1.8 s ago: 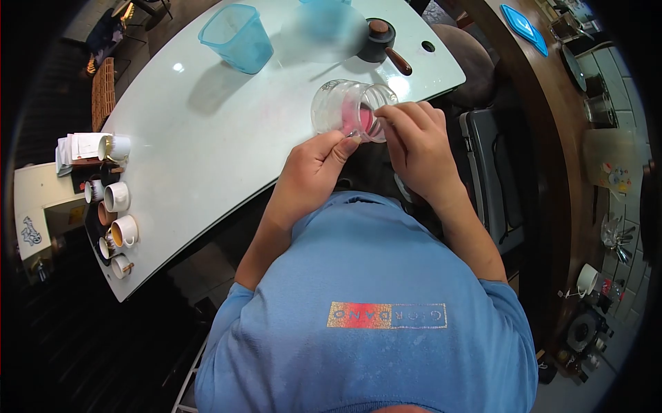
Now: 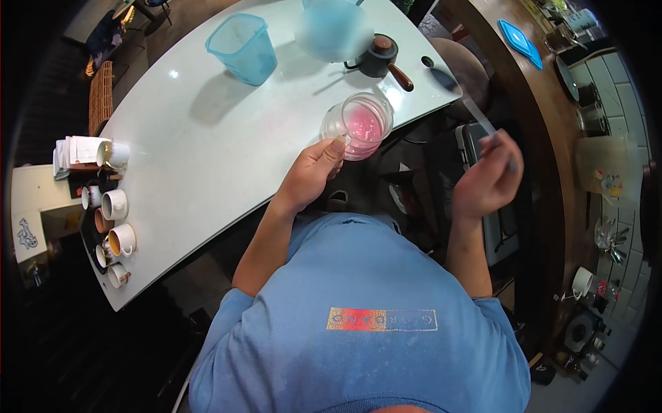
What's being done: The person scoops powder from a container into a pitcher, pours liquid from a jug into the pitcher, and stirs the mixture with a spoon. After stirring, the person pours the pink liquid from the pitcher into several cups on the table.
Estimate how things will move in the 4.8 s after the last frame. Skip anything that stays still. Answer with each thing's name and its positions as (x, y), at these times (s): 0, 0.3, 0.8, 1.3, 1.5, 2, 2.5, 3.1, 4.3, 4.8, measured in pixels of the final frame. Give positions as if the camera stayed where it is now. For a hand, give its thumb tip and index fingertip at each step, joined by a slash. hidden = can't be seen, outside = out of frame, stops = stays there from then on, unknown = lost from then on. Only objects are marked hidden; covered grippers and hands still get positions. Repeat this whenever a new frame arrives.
small glass pitcher: (358, 126) (331, 137) (306, 159) (321, 181) (335, 182) (395, 167) (488, 174) (546, 207) (510, 174) (526, 172)
metal spoon: (463, 99) (446, 92) (420, 78) (409, 75) stops
large translucent plastic jug with flower print: (606, 170) (606, 170) (606, 170) (606, 170) (606, 170) (606, 170) (606, 170) (606, 170) (617, 156) (605, 149)
left hand: (339, 136)/(339, 161) (316, 150)/(317, 175) (287, 184)/(298, 207) (300, 212)/(310, 234) (313, 214)/(325, 234) (363, 193)/(361, 221) (479, 175)/(461, 199) (537, 196)/(522, 209) (492, 174)/(478, 193) (509, 167)/(497, 186)
right hand: (501, 145)/(498, 129) (464, 104)/(462, 99) (433, 89)/(433, 85) (417, 90)/(422, 85) (418, 90)/(422, 86) (441, 102)/(442, 94) (510, 168)/(485, 149) (554, 212)/(546, 196) unknown

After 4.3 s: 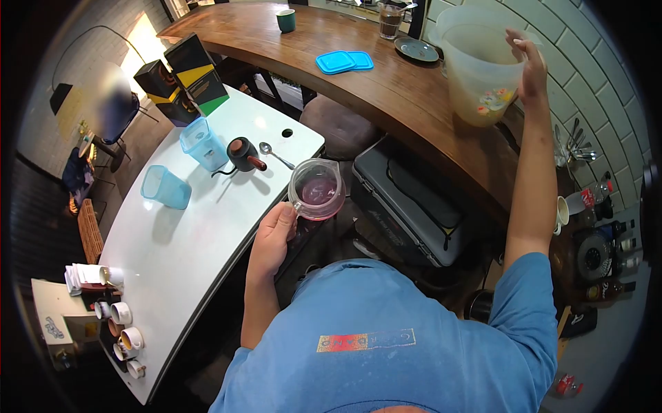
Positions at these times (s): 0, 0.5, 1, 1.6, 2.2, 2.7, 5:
small glass pitcher: (317, 190) (326, 179) (308, 180) (262, 191) (228, 202) (221, 209) (224, 214)
large translucent plastic jug with flower print: (483, 67) (430, 79) (376, 94) (304, 105) (263, 118) (249, 125) (256, 130)
left hand: (289, 202)/(295, 220) (297, 188)/(305, 207) (284, 187)/(294, 204) (241, 199)/(255, 211) (212, 208)/(227, 219) (206, 214)/(221, 225) (209, 217)/(223, 229)
right hand: (524, 41)/(514, 35) (483, 53)/(452, 23) (400, 62)/(369, 27) (290, 81)/(256, 49) (227, 103)/(202, 75) (207, 119)/(183, 93) (213, 127)/(196, 98)

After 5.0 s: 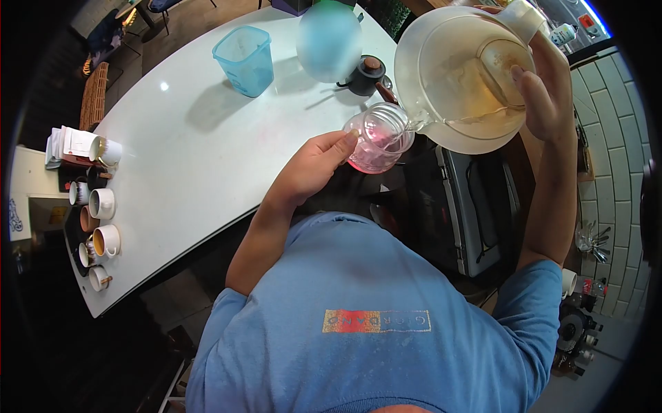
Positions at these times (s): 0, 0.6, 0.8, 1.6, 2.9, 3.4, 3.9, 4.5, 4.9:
large translucent plastic jug with flower print: (465, 80) (470, 82) (472, 83) (474, 96) (461, 83) (451, 74) (448, 74) (451, 81) (455, 81)

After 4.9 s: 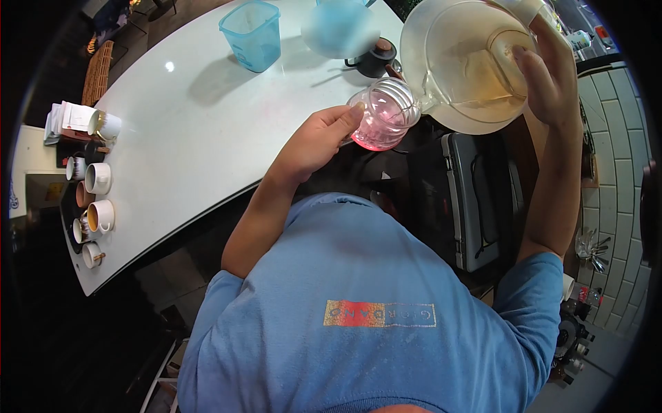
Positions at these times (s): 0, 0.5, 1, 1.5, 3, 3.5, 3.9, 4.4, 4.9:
small glass pitcher: (385, 114) (388, 114) (392, 113) (399, 112) (521, 186) (495, 199) (420, 176) (264, 136) (239, 116)
large translucent plastic jug with flower print: (471, 62) (474, 65) (477, 66) (482, 68) (581, 178) (586, 192) stops
left hand: (362, 103)/(360, 129) (366, 104)/(364, 129) (370, 102)/(368, 126) (377, 100)/(370, 124) (516, 176)/(502, 196) (487, 203)/(473, 227) (399, 188)/(392, 214) (241, 148)/(249, 166) (220, 128)/(230, 146)
right hand: (524, 54)/(497, 0) (523, 58)/(502, 6) (516, 59)/(503, 7) (528, 64)/(510, 11) (624, 213)/(620, 197) (598, 231)/(602, 223) (418, 212)/(443, 149) (274, 162)/(279, 104) (251, 136)/(243, 89)

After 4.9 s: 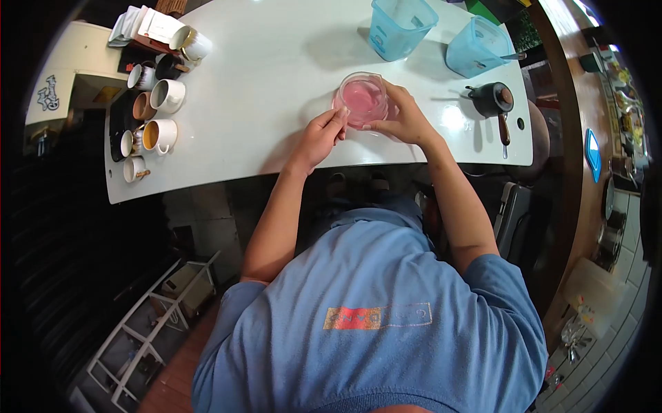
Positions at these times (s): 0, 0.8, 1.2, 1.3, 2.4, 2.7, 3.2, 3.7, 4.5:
small glass pitcher: (362, 101) (368, 90) (368, 91) (371, 92) (381, 88) (373, 83) (368, 86) (387, 87) (365, 87)
left hand: (343, 107)/(346, 128) (320, 163)/(330, 170) (306, 185)/(320, 189) (308, 185)/(323, 188) (278, 177)/(295, 180) (258, 185)/(276, 185) (244, 187)/(266, 185) (253, 184)/(276, 183) (239, 185)/(255, 184)
right hand: (367, 125)/(374, 76) (396, 99)/(395, 63) (381, 116)/(392, 72) (387, 111)/(394, 69) (395, 74)/(406, 64) (392, 70)/(389, 56) (386, 68)/(371, 51) (401, 64)/(384, 49) (377, 54)/(356, 50)

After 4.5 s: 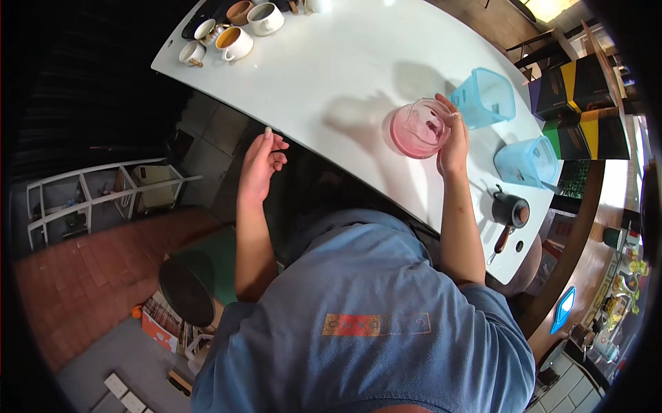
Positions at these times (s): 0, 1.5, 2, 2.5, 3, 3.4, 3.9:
small glass pitcher: (421, 129) (413, 46) (354, 2) outside outside (332, 0) (334, 3)
white mug with grey interior: (266, 19) (279, 42) (274, 56) (289, 57) (300, 53) (303, 56) (308, 57)
left hand: (268, 128)/(280, 137) (256, 42)/(258, 58) (255, 60)/(254, 76) (270, 60)/(268, 75) (282, 54)/(275, 71) (286, 56)/(283, 74) (291, 58)/(286, 75)
right hand: (449, 111)/(436, 96) (437, 23)/(429, 14) outside outside outside outside outside

